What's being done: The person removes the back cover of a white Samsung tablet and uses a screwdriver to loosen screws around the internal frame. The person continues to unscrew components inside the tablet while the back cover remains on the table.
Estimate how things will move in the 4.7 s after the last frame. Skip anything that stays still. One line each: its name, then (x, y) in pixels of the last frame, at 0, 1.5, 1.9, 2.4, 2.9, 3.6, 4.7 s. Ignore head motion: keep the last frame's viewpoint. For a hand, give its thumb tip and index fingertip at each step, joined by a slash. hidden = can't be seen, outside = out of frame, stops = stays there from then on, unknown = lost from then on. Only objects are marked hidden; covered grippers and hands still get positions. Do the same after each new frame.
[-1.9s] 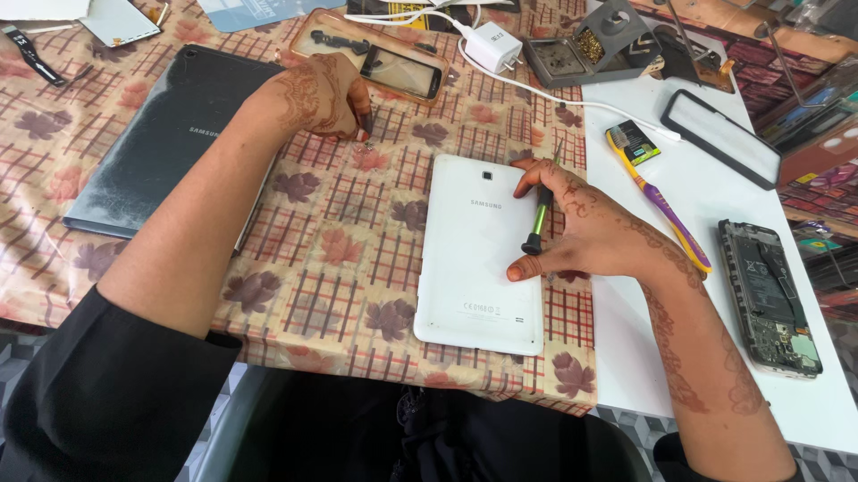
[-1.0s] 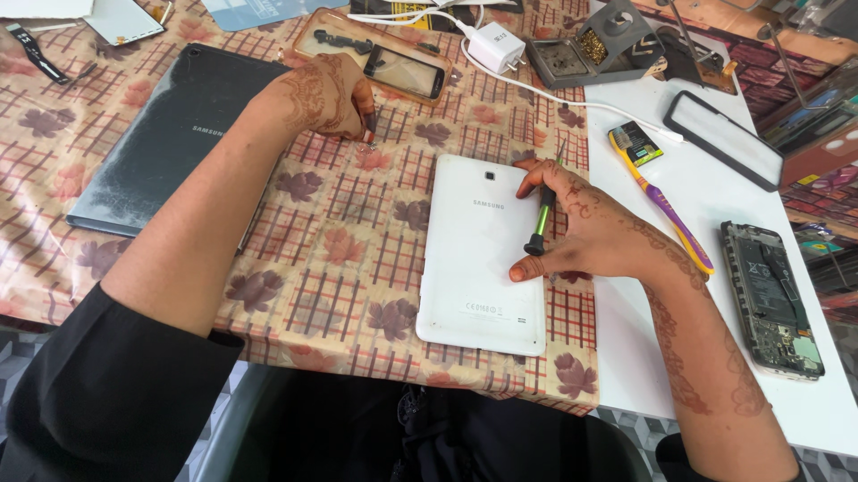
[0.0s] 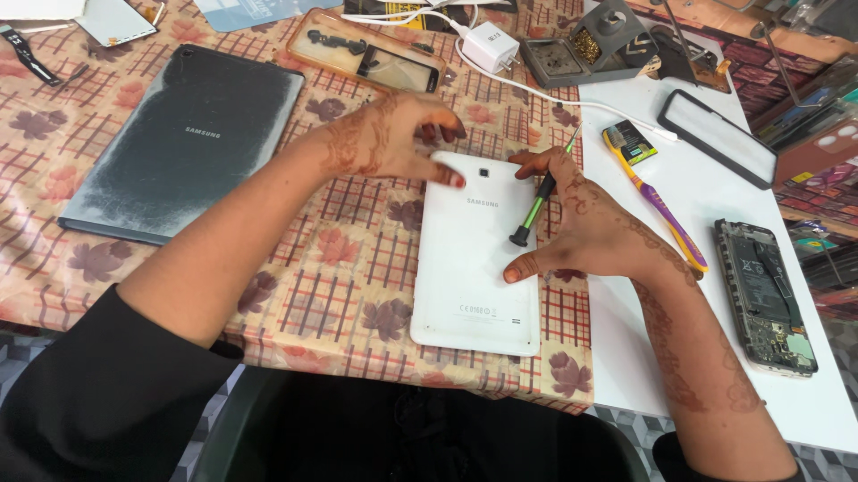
white Samsung tablet back cover: (479, 253) (482, 240) (469, 232) (515, 206) (510, 215) (617, 64) (547, 130)
green and black screwdriver: (542, 198) (569, 159) (605, 150) (666, 144) (642, 156) (672, 159) (594, 156)
left hand: (457, 192)/(451, 137) (449, 199)/(473, 138) (445, 156)/(465, 114) (448, 118)/(461, 105) (442, 141)/(462, 132) (419, 120)/(412, 100) (375, 160)/(392, 144)
right hand: (508, 281)/(518, 174) (515, 216)/(558, 113) (544, 181)/(558, 141) (604, 130)/(621, 131) (584, 127)/(601, 147) (626, 139)/(653, 99) (559, 128)/(555, 134)

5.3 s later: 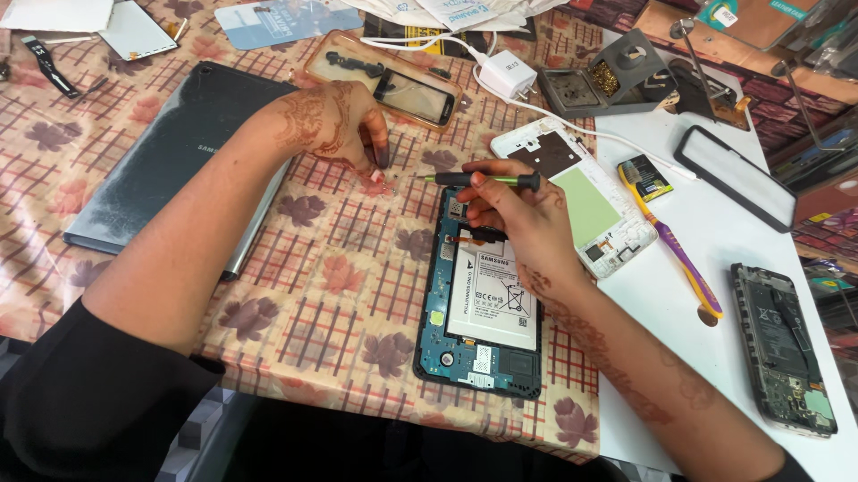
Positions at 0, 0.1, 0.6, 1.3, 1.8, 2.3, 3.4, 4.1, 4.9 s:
green and black screwdriver: (483, 179) (482, 182) (472, 183) (483, 176) (551, 145) (533, 154) (529, 156) (504, 152) (483, 129)
left hand: (370, 182)/(374, 157) (370, 184)/(375, 157) (384, 184)/(370, 151) (380, 176)/(375, 157) (451, 229)/(453, 171) (448, 232)/(444, 177) stops
right hand: (483, 181)/(471, 174) (481, 180)/(467, 172) (475, 182)/(459, 176) (489, 176)/(478, 168) (563, 141)/(551, 139) (541, 150)/(532, 149) (535, 151)/(524, 150) (499, 158)/(500, 146) (468, 144)/(511, 83)

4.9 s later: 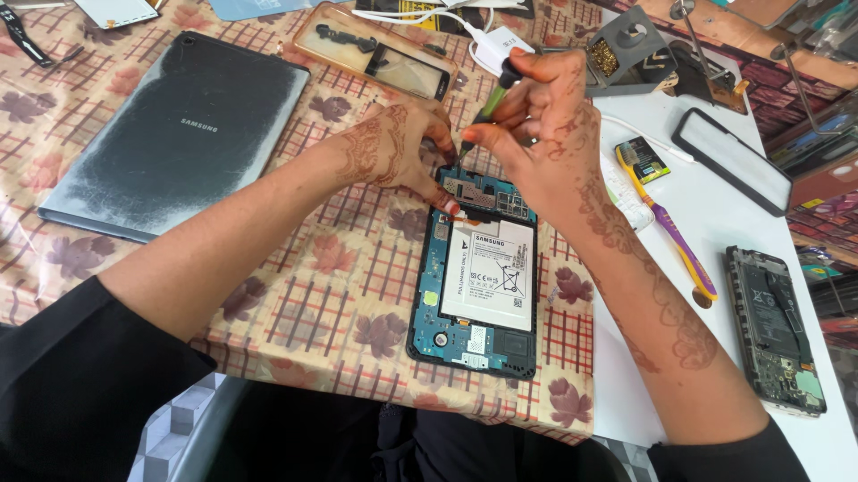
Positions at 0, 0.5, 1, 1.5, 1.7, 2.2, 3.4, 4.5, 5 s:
green and black screwdriver: (488, 110) (483, 109) (480, 110) (488, 119) (488, 116) (486, 118) (508, 120) (464, 153) (464, 149)
left hand: (446, 217)/(442, 166) (449, 216)/(443, 162) (447, 215)/(442, 162) (442, 213)/(438, 160) (449, 213)/(447, 153) (450, 213)/(447, 154) (429, 206)/(437, 149) (371, 128)/(388, 115) (375, 128)/(389, 115)
right hand: (471, 126)/(519, 62) (456, 125)/(512, 58) (479, 121)/(515, 68) (478, 115)/(528, 80) (471, 137)/(528, 82) (466, 135)/(521, 75) (479, 134)/(561, 100) (444, 161)/(510, 145) (448, 152)/(518, 138)

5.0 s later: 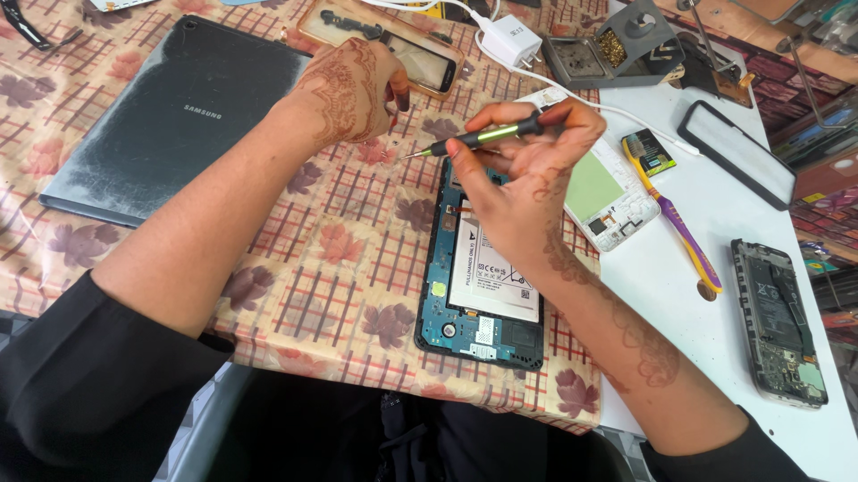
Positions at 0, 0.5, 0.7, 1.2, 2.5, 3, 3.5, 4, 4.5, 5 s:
green and black screwdriver: (476, 139) (672, 143) (655, 265) (605, 326) (590, 330) (567, 360) (529, 288) (547, 285) (530, 302) (528, 298)
left hand: (381, 118)/(396, 104) (485, 219)/(521, 129) (494, 297)/(547, 176) (474, 361)/(549, 235) (467, 361)/(546, 233) (464, 360)/(544, 240) (459, 321)/(526, 205) (456, 314)/(513, 210) (449, 323)/(520, 220) (456, 329)/(523, 216)
right hand: (458, 143)/(532, 128) (650, 174)/(800, 117) (641, 264)/(774, 224) (588, 336)/(697, 298) (574, 346)/(682, 306) (565, 372)/(655, 348) (529, 305)/(572, 240) (534, 314)/(611, 236) (528, 357)/(588, 285) (526, 322)/(579, 263)

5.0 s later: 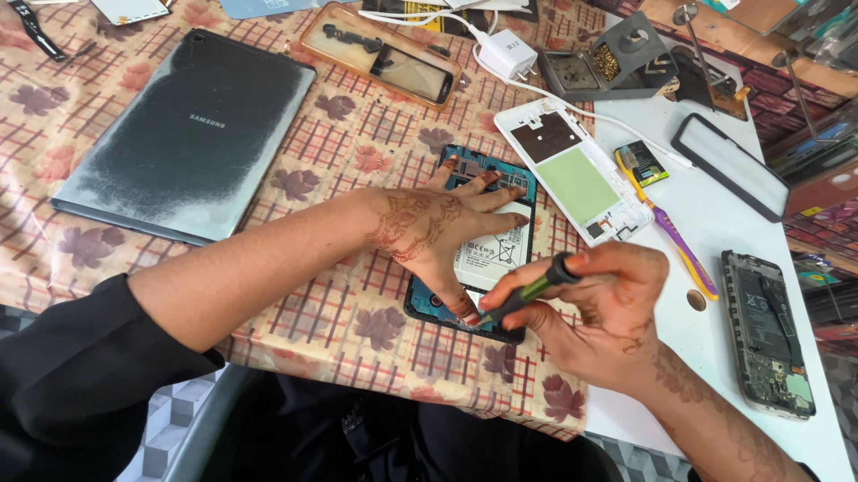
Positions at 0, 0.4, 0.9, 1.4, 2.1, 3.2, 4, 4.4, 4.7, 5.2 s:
green and black screwdriver: (523, 296) (528, 299) (525, 303) (535, 287) (536, 288) (529, 283) (530, 317) (532, 312) (539, 301) (539, 302)
right hand: (521, 320)/(571, 263) (536, 313)/(595, 262) (534, 319)/(567, 261) (538, 300)/(606, 249) (539, 306)/(601, 246) (523, 309)/(585, 242) (525, 353)/(561, 270) (521, 355)/(567, 266) (543, 313)/(613, 259) (518, 334)/(606, 263)

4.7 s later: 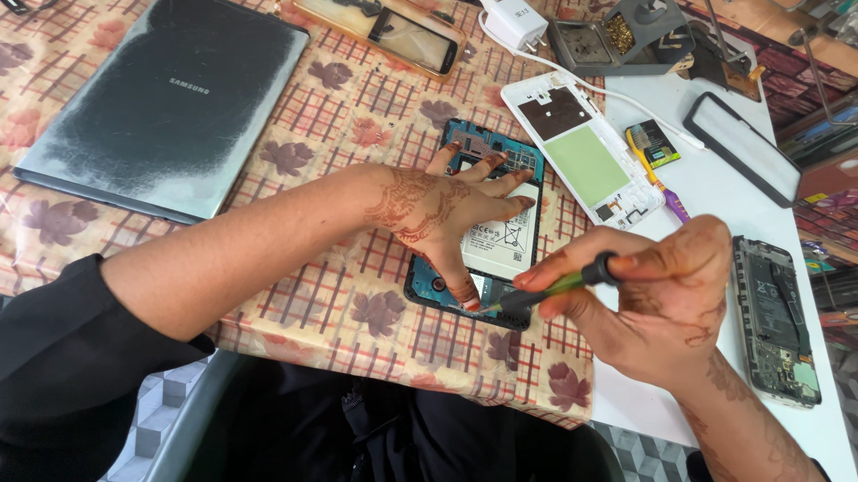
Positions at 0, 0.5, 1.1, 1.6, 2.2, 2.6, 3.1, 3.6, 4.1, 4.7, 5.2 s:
green and black screwdriver: (550, 289) (551, 291) (541, 287) (533, 293) (525, 318) (529, 303) (527, 304) (592, 259) (538, 229) (501, 226) (500, 228)
left hand: (454, 315)/(521, 198) (461, 316)/(526, 200) (454, 316)/(524, 203) (456, 317)/(526, 202) (452, 317)/(525, 201) (455, 318)/(525, 203) (462, 318)/(525, 201) (462, 318)/(524, 204) (442, 152)/(464, 66) (358, 131)/(364, 109) (385, 135)/(395, 100)
right hand: (553, 302)/(632, 247) (526, 323)/(625, 251) (552, 310)/(609, 264) (537, 308)/(593, 258) (522, 338)/(554, 298) (529, 337)/(587, 270) (517, 328)/(578, 264) (543, 274)/(639, 223) (546, 245)/(606, 221) (511, 242)/(548, 235) (510, 244)/(544, 232)

